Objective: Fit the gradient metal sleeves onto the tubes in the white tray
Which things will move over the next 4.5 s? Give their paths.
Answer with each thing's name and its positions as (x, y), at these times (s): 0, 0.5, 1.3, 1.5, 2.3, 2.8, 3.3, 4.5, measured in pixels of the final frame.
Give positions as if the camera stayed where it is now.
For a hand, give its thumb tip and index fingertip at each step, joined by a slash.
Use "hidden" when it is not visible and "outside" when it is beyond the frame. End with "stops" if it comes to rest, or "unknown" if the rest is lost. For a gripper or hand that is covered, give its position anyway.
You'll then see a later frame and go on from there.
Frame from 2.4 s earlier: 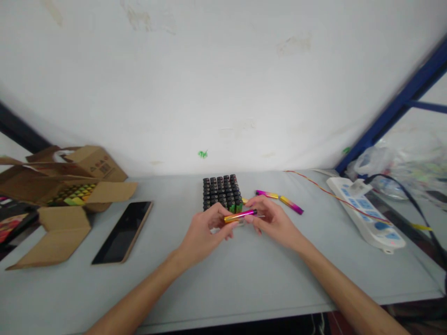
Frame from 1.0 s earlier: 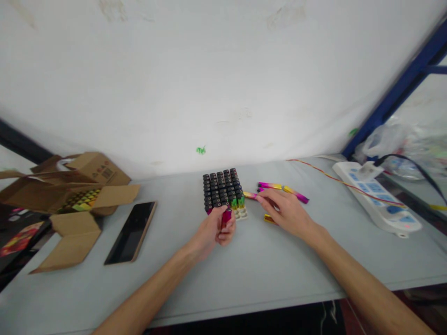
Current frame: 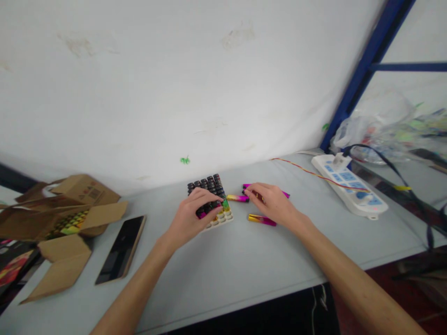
magenta-gold gradient lighter: (262, 220) (262, 220) (262, 220) (262, 220) (234, 218) (219, 225) (216, 222) (224, 206)
left hand: (222, 209)/(223, 203) (222, 214)/(225, 208) (212, 215)/(214, 202) (207, 220)/(208, 216) (229, 230)/(236, 226) (212, 214)/(221, 227) (214, 210)/(216, 229) (230, 207)/(229, 204)
right hand: (247, 193)/(245, 196) (248, 194)/(246, 196) (257, 186)/(267, 197) (267, 212)/(259, 206) (228, 220)/(230, 207) (241, 187)/(240, 188) (238, 191)/(238, 193) (248, 184)/(253, 194)

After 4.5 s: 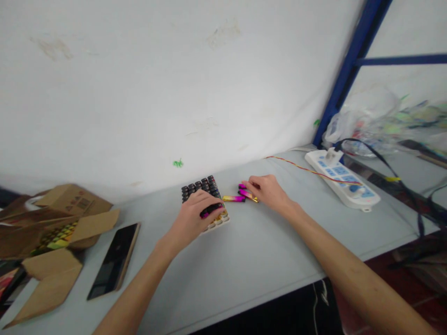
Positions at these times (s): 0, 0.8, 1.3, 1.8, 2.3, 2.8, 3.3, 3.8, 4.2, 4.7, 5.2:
magenta-gold gradient lighter: (234, 199) (232, 199) (237, 183) (218, 227) (215, 224) (207, 222) (204, 227) (186, 234) (180, 224) (187, 230) (194, 230)
left hand: (225, 209)/(224, 206) (225, 209)/(225, 207) (222, 208)/(227, 198) (215, 221)/(220, 233) (215, 220)/(221, 220) (216, 217)/(216, 231) (215, 218)/(210, 232) (194, 218)/(200, 217) (181, 222)/(186, 216) (190, 233)/(196, 227) (193, 231)/(200, 225)
right hand: (243, 184)/(248, 194) (237, 203)/(239, 199) (240, 186)/(240, 183) (228, 226)/(221, 215) (230, 202)/(227, 203) (231, 199)/(234, 205) (232, 203)/(234, 208) (234, 201)/(235, 207) (235, 200)/(237, 207) (237, 202)/(240, 208) (241, 192)/(241, 195)

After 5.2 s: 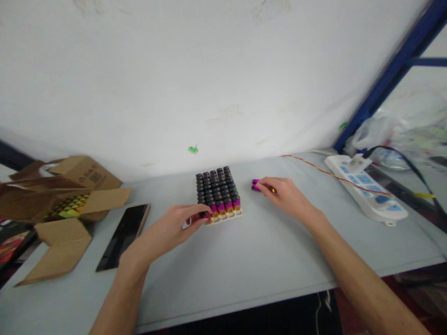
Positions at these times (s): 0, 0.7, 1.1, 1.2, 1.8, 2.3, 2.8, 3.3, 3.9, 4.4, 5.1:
magenta-gold gradient lighter: (261, 188) (258, 182) (236, 210) (235, 211) (214, 214) (217, 215) (193, 204) (202, 207) (203, 214) (205, 220) hidden
magenta-gold gradient lighter: (257, 181) (257, 181) (257, 181) (257, 181) (257, 181) (257, 181) (257, 181) (260, 182) (261, 184) (256, 179) (230, 205)
left hand: (207, 219)/(213, 214) (229, 219)/(224, 230) (233, 210)/(230, 205) (230, 206)/(228, 205) (227, 205)/(219, 222) (231, 211)/(220, 225) (195, 195)/(202, 196) (205, 199)/(212, 189) (219, 216)/(222, 212) (218, 214)/(221, 210) (230, 215)/(230, 196)
right hand: (259, 186)/(257, 190) (264, 181)/(262, 184) (242, 207)/(240, 214) (239, 208)/(240, 219) (251, 195)/(252, 208) (251, 195)/(252, 206) (251, 195)/(254, 206) (264, 182)/(261, 184) (263, 187)/(260, 183) (261, 183)/(259, 176) (242, 208)/(238, 198)

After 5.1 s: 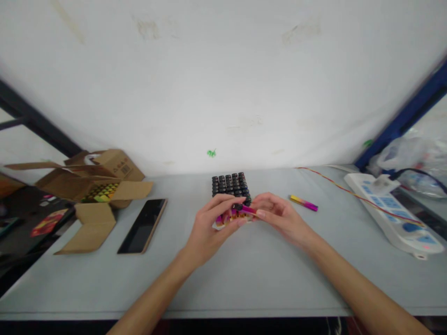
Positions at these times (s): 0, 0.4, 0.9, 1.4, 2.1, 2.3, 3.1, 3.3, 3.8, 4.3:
magenta-gold gradient lighter: (245, 209) (222, 216) (231, 219) (234, 215) (219, 212) (225, 211) (229, 216) (227, 216) (227, 218) hidden
magenta-gold gradient lighter: (304, 203) (304, 203) (304, 203) (304, 203) (295, 197) (298, 200) (287, 198) (286, 198) (270, 195) (252, 218)
left hand: (244, 219)/(246, 201) (225, 206)/(230, 214) (241, 217)/(231, 233) (246, 211)/(233, 225) (220, 197)/(232, 202) (226, 201)/(228, 200) (237, 216)/(243, 210) (234, 215)/(240, 211) (237, 216)/(240, 208) (254, 227)/(250, 221)
right hand: (256, 214)/(252, 204) (262, 200)/(257, 198) (267, 193)/(265, 194) (265, 194)/(263, 197) (285, 192)/(282, 189) (295, 198)/(297, 191) (283, 198)/(283, 201) (280, 198)/(282, 203) (270, 200)/(258, 194) (260, 214)/(266, 210)

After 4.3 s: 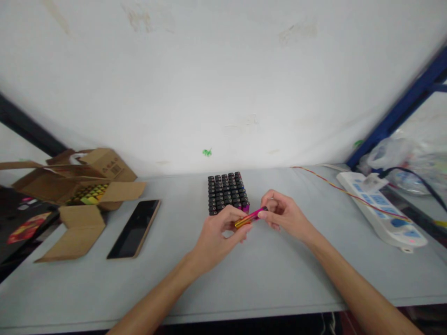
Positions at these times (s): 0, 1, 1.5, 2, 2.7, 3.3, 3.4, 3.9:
magenta-gold gradient lighter: (249, 218) (231, 226) (231, 224) (239, 210) (236, 215) stops
left hand: (251, 226)/(247, 220) (236, 212)/(232, 233) (239, 210)/(241, 219) (249, 214)/(249, 210) (242, 216)/(246, 211) (214, 197)/(219, 186) (205, 188)/(209, 179) (205, 183)/(214, 178)
right hand: (257, 214)/(262, 210) (257, 208)/(256, 212) (259, 204)/(258, 209) (261, 203)/(262, 209) (259, 207)/(259, 212) (257, 200)/(255, 204) (252, 198)/(249, 193) (227, 199)/(222, 187)

